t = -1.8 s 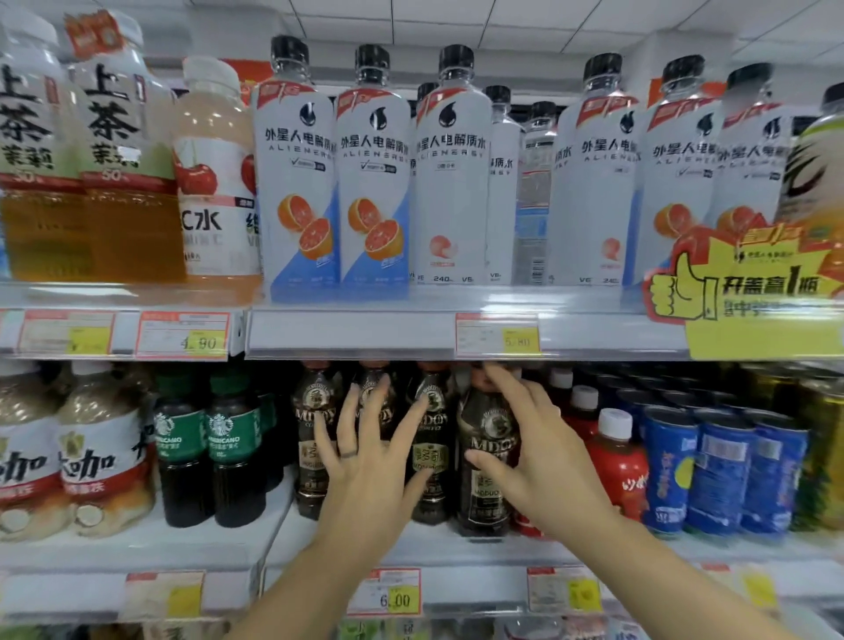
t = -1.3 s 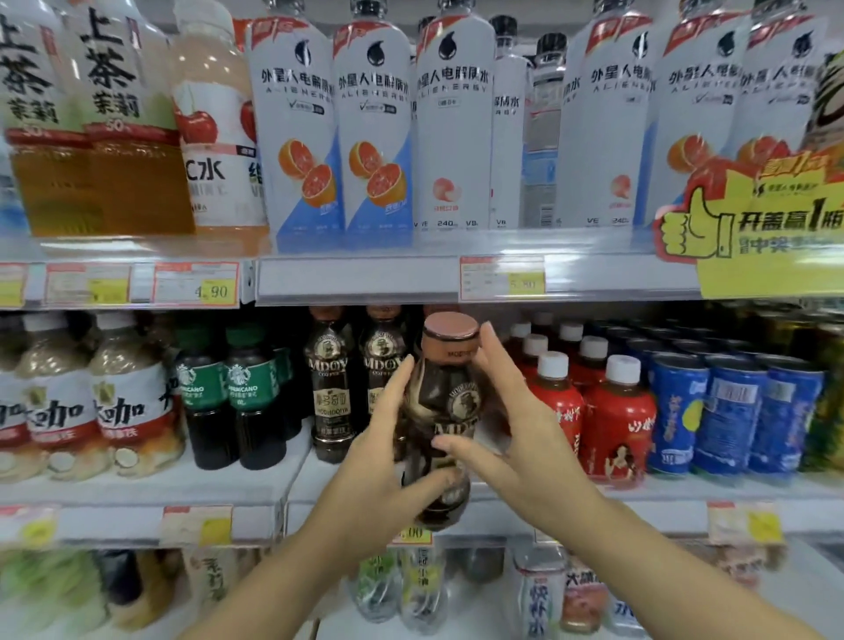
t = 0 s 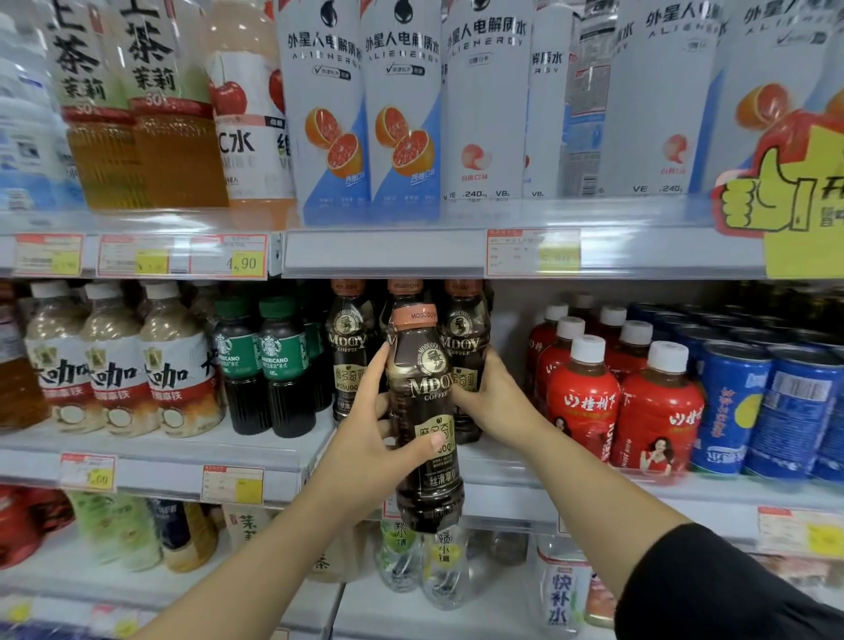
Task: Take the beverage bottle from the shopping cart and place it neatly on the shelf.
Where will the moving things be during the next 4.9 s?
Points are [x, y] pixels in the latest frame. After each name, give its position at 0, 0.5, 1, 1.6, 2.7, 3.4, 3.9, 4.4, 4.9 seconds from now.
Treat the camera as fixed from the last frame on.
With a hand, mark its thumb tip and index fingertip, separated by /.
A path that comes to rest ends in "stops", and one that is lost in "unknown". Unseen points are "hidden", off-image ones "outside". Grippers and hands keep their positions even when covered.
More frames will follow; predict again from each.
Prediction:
dark MDOY coffee bottle with copper cap: [423, 417] [418, 411] [434, 414] [460, 428] [460, 426] [476, 428] [501, 443] [521, 356] [511, 370]
left hand: [448, 431]/[387, 334] [438, 433]/[376, 329] [457, 431]/[388, 331] [479, 440]/[413, 346] [473, 431]/[384, 355] [498, 435]/[420, 340] [537, 475]/[483, 330] [446, 435]/[459, 391] [447, 433]/[462, 403]
right hand: [434, 380]/[451, 343] [478, 312]/[474, 303] [470, 319]/[473, 307] [508, 326]/[499, 298] [480, 319]/[478, 310] [501, 312]/[497, 312] [485, 400]/[491, 334] [493, 371]/[531, 293] [484, 341]/[533, 292]

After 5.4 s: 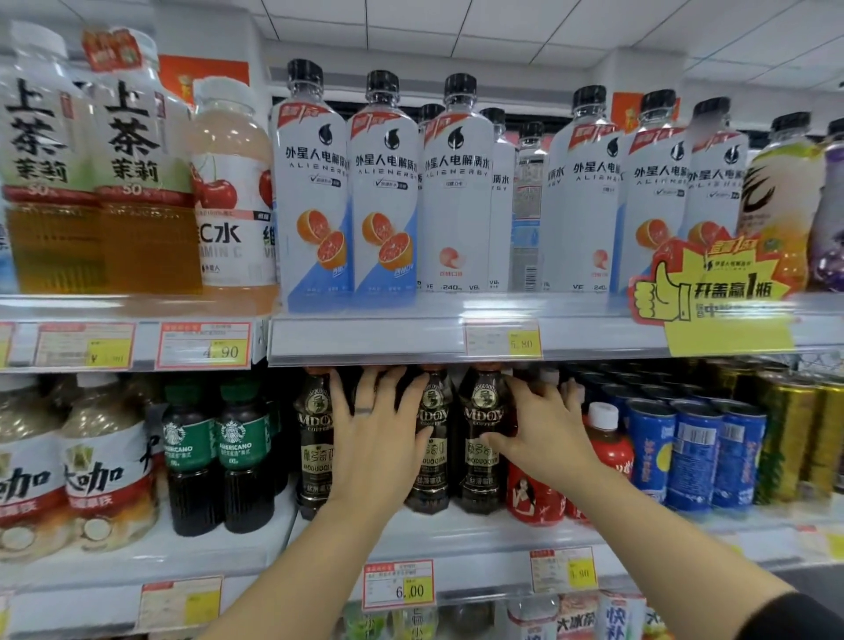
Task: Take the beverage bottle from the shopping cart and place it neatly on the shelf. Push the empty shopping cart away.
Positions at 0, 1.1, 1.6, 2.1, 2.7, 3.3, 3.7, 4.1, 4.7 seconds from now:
left hand: [421, 437]/[413, 382] [341, 469]/[284, 414] [333, 466]/[287, 414] [331, 476]/[297, 432] [328, 476]/[296, 431] [327, 479]/[293, 425] [324, 499]/[306, 440] outside outside
right hand: [476, 426]/[498, 366] [430, 476]/[456, 437] [414, 463]/[439, 433] [365, 471]/[395, 444] [381, 464]/[413, 446] [471, 478]/[496, 446] [440, 520]/[437, 499] outside outside

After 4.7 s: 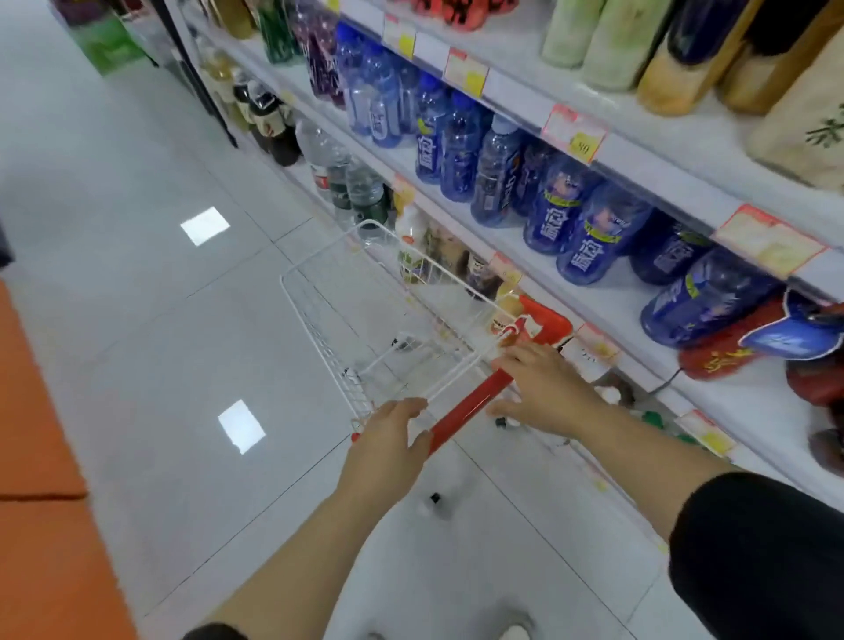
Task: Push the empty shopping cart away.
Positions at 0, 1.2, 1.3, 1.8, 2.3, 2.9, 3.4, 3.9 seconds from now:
white wire shopping cart with red handle: [402, 337] [419, 593] [451, 629] outside outside hidden hidden hidden
left hand: [428, 426]/[427, 396] outside outside outside outside outside unknown
right hand: [482, 401]/[487, 353] outside outside outside outside unknown

